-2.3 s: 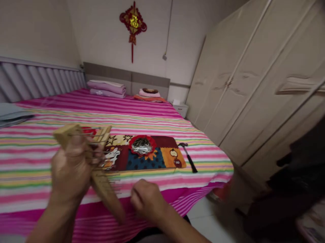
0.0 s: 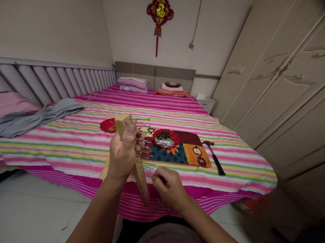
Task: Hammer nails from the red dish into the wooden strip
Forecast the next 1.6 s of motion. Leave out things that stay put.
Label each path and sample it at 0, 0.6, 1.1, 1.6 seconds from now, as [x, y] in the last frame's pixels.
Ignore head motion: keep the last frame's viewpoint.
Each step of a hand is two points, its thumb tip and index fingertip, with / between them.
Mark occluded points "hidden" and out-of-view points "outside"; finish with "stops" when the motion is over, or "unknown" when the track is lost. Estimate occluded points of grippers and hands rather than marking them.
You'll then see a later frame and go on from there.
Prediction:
right hand: [156, 178]/[158, 185] [158, 171]/[156, 181] [156, 178]/[155, 187] [159, 175]/[155, 182]

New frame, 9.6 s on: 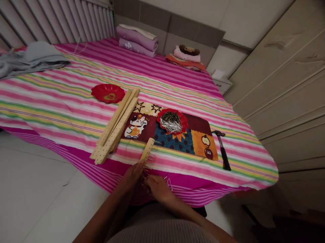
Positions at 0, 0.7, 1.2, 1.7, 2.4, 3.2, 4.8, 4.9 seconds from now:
wooden strip with nail holes: [134, 182] [135, 177] [134, 177] [136, 177] [133, 177] [134, 174] [130, 177] [131, 178]
right hand: [147, 178]/[145, 188] [148, 174]/[146, 183] [155, 180]/[152, 181] [141, 181]/[142, 187] [138, 184]/[139, 195] [148, 170]/[147, 179] [147, 169]/[145, 175] [146, 172]/[145, 177]

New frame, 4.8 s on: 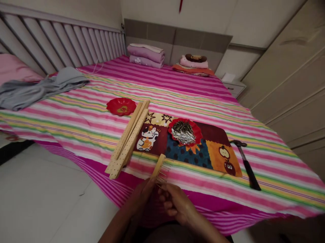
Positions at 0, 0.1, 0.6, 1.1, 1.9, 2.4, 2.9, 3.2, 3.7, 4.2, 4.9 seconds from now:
wooden strip with nail holes: [145, 194] [146, 195] [149, 196] [151, 193] [150, 195] [150, 193] [149, 191] stops
left hand: [157, 176]/[162, 186] [157, 174]/[162, 183] [158, 169]/[159, 180] [162, 172]/[164, 180] [161, 171]/[161, 185] unknown
right hand: [162, 185]/[160, 192] [161, 188]/[160, 194] [158, 193]/[161, 200] [165, 194]/[167, 197] [170, 195]/[172, 200] [171, 193]/[173, 202] [164, 182]/[160, 187] [171, 190]/[166, 190] [164, 180]/[161, 190] [175, 187]/[171, 192] [161, 187]/[159, 196]

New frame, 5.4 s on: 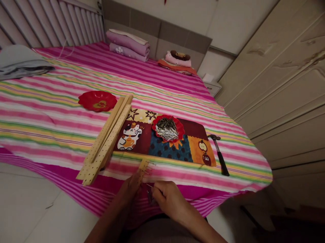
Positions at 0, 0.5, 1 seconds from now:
wooden strip with nail holes: [132, 192] [132, 191] [126, 200]
right hand: [155, 191]/[159, 201] [152, 174]/[150, 183] [150, 195]/[154, 203]

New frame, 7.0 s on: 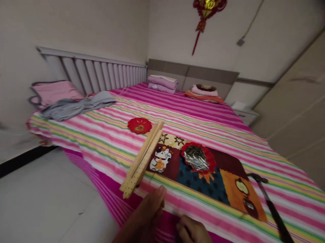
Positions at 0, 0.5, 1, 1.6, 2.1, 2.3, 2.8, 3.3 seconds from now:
wooden strip with nail holes: hidden [165, 201] [179, 191] [147, 148] [147, 158] stops
right hand: [177, 223]/[178, 235] [144, 239]/[141, 230] [180, 197]/[176, 200] [200, 221]/[197, 224] outside outside outside/[190, 229] outside/[184, 226]

